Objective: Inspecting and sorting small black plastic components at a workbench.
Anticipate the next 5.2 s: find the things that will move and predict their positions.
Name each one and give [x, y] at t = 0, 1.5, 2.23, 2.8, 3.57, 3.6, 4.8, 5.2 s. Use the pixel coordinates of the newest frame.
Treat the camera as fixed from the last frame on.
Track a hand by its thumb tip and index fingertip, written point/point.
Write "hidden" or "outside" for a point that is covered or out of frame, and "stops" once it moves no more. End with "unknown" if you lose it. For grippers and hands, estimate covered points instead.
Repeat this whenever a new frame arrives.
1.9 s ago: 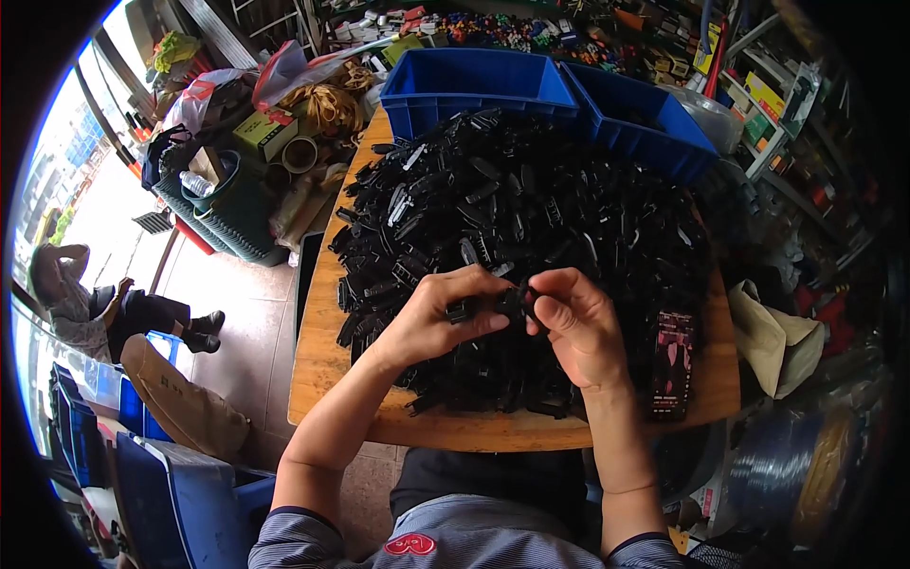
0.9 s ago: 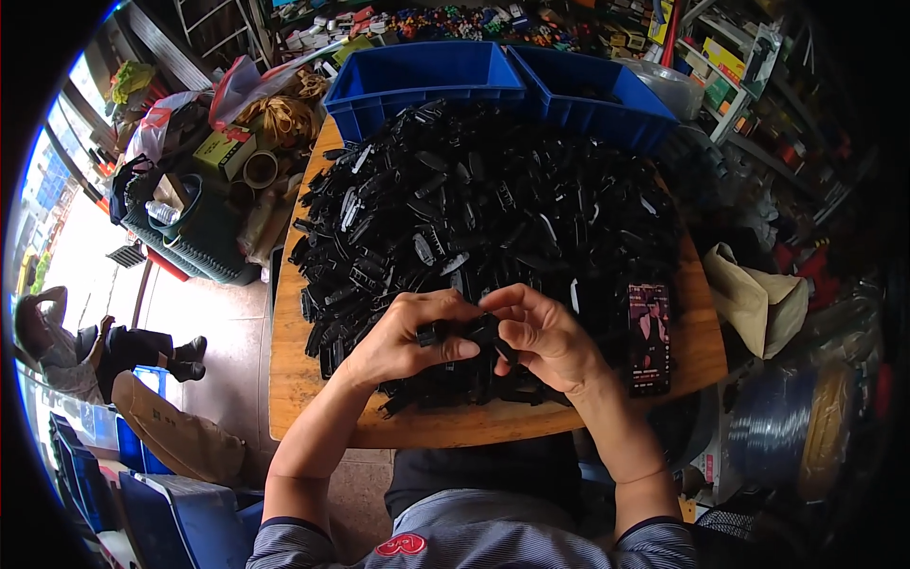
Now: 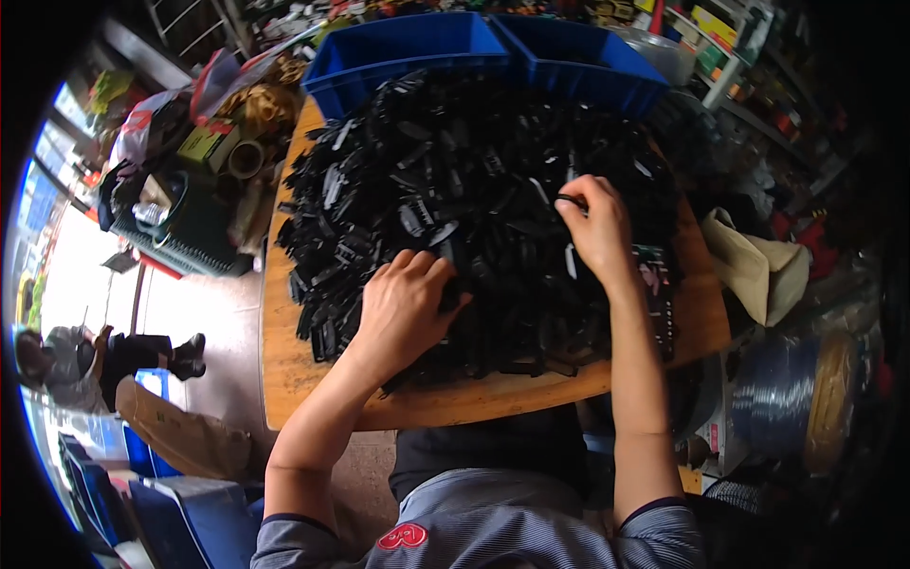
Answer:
black plastic clip bunch: [451, 294] [450, 302] [421, 288] [475, 273] outside outside hidden hidden
black plastic clip part: [573, 203] [494, 292] [461, 304] [518, 252] hidden hidden hidden hidden
left hand: [455, 298]/[440, 282] [483, 312]/[482, 277] [459, 291]/[468, 284] [513, 288]/[508, 273] outside outside [364, 224]/[370, 214] [367, 229]/[373, 220]
right hand: [567, 195]/[573, 188] [509, 286]/[500, 279] [467, 317]/[462, 266] [521, 257]/[528, 245] [560, 233]/[567, 211] [562, 233]/[568, 214] outside outside

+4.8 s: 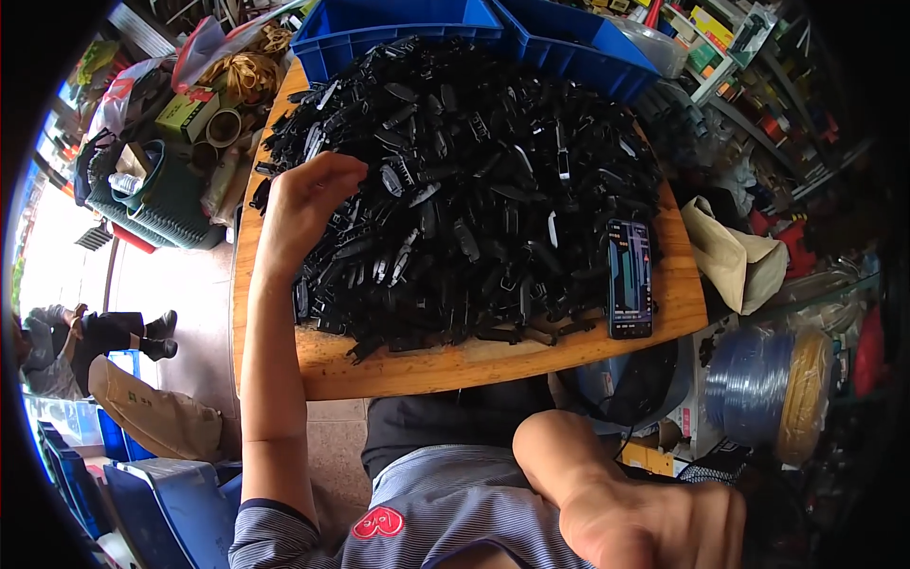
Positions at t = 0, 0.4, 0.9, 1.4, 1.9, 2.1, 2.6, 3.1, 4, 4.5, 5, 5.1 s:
left hand: [354, 179]/[360, 170] [356, 185]/[362, 177] [361, 186]/[367, 177] [358, 188]/[363, 179] [357, 188]/[363, 180] [350, 192]/[357, 183] [357, 192]/[363, 184] [364, 191]/[366, 186] [368, 194]/[370, 189] [369, 196]/[371, 191] [385, 205]/[389, 188] [390, 210]/[397, 188]
right hand: outside outside [718, 559]/[653, 550] [652, 268]/[604, 316] [780, 548]/[676, 545] [775, 534]/[665, 543] [795, 466]/[669, 543] [788, 507]/[669, 543] [788, 510]/[666, 537] [760, 550]/[652, 534] [773, 514]/[671, 536] [748, 433]/[689, 468]

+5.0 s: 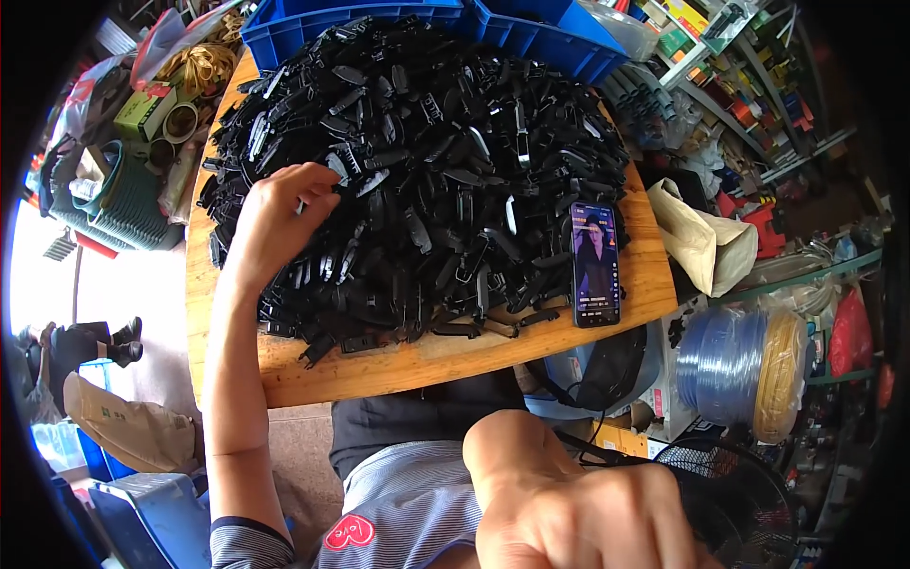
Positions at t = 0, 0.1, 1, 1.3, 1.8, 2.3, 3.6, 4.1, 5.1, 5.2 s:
black plastic clip bunch: hidden hidden [417, 235] [423, 246] [408, 241] [417, 265] [353, 235] [386, 248] [388, 275] [401, 284]
black plastic clip part: hidden hidden [450, 242] [445, 242] [475, 236] [444, 264] hidden hidden hidden hidden
black plastic clip part: hidden hidden hidden hidden hidden hidden [412, 240] [428, 237] [425, 264] [436, 256]
left hand: [330, 197]/[333, 179] [335, 202]/[341, 178] [405, 255]/[420, 215] [427, 268]/[427, 233] [419, 270]/[414, 225] [422, 285]/[418, 241] [382, 246]/[389, 223] [405, 266]/[415, 203] [431, 293]/[433, 270] [439, 300]/[440, 267]
right hand: [759, 533]/[649, 550] [734, 448]/[666, 480] [481, 227]/[456, 213] [467, 239]/[460, 222] [494, 231]/[485, 224] [461, 253]/[461, 254] [404, 256]/[415, 219] [425, 251]/[430, 225] [437, 274]/[429, 235] [431, 265]/[440, 232]

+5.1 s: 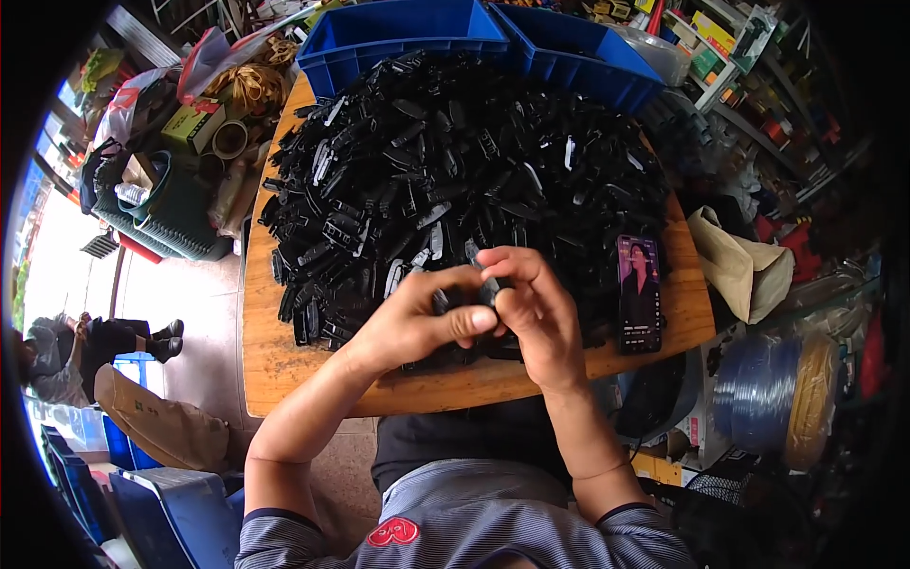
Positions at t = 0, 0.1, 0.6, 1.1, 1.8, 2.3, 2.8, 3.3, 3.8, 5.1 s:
black plastic clip bunch: [455, 299] [467, 308] [479, 365] [406, 234] [443, 313] [443, 307] [373, 210] [381, 226] [387, 241] [435, 280]
left hand: [495, 317]/[496, 296] [502, 324]/[502, 293] [471, 388]/[497, 353] [420, 258]/[426, 222] [450, 334]/[469, 305] [450, 331]/[467, 303] [405, 228]/[402, 197] [402, 279]/[428, 252] [409, 246]/[399, 229] [468, 306]/[476, 274]
right hand: [503, 300]/[494, 264] [496, 292]/[504, 261] [509, 291]/[547, 237] [559, 275]/[569, 257] [561, 229]/[560, 214] [539, 236]/[543, 228] [376, 469]/[373, 459] [523, 336]/[524, 324] [542, 274]/[544, 266] [537, 291]/[523, 265]

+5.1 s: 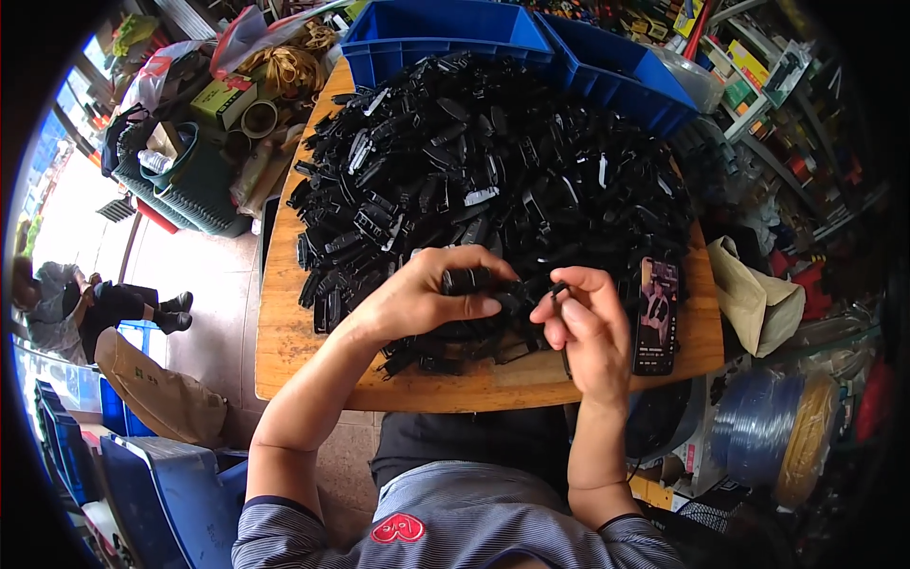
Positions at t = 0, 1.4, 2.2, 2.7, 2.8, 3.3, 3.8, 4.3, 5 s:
black plastic clip bunch: [466, 282] [585, 43] hidden hidden hidden hidden hidden hidden hidden
black plastic clip part: hidden hidden [556, 189] [625, 240] [646, 238] [550, 294] [517, 286] [504, 315] [407, 218]
left hand: [496, 310]/[506, 280] [617, 29]/[594, 21] [428, 301]/[432, 282] [453, 258]/[465, 218] [391, 284]/[403, 249] [476, 285]/[498, 272] [498, 308]/[515, 270] [500, 328]/[499, 292] [386, 217]/[427, 201]
right hand: [565, 303]/[554, 276] [572, 240]/[574, 234] [558, 207]/[567, 172] [592, 223]/[593, 228] [617, 219]/[618, 227] [552, 295]/[555, 279] [531, 284]/[538, 276] [521, 307]/[518, 302] [592, 375]/[627, 351]

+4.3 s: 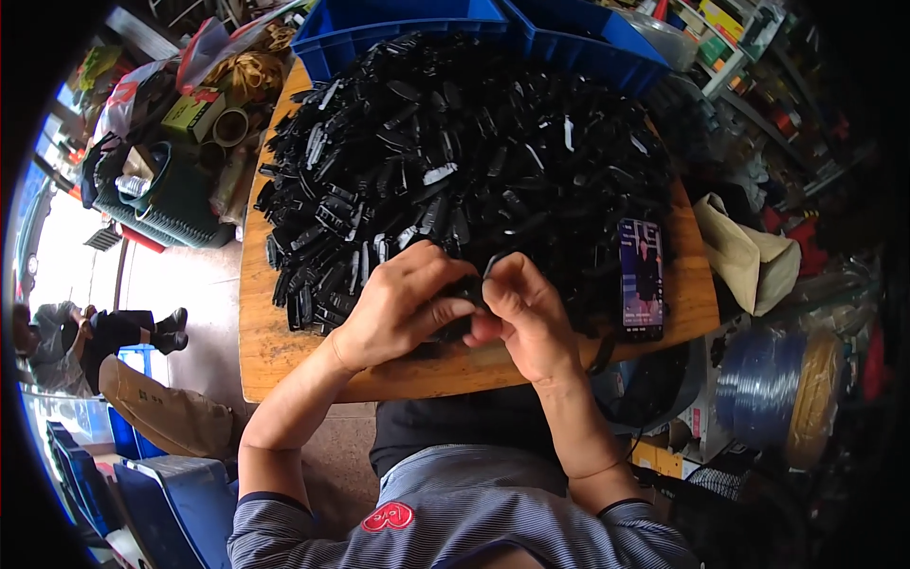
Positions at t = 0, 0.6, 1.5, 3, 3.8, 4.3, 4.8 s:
black plastic clip part: [472, 296] [355, 208] hidden [415, 246] [449, 300] [468, 335] [444, 284]
black plastic clip part: hidden hidden hidden [614, 259] [497, 288] [510, 339] hidden
left hand: [469, 310]/[466, 272] [331, 210]/[377, 188] [436, 213]/[461, 181] [446, 250]/[464, 239] [483, 320]/[485, 279] [487, 348]/[494, 308] [474, 311]/[481, 280]
right hand: [488, 286]/[487, 281] [578, 350]/[613, 322] [548, 209]/[558, 188] [615, 265]/[623, 247] [512, 290]/[502, 270] [511, 325]/[499, 294] [524, 280]/[526, 261]

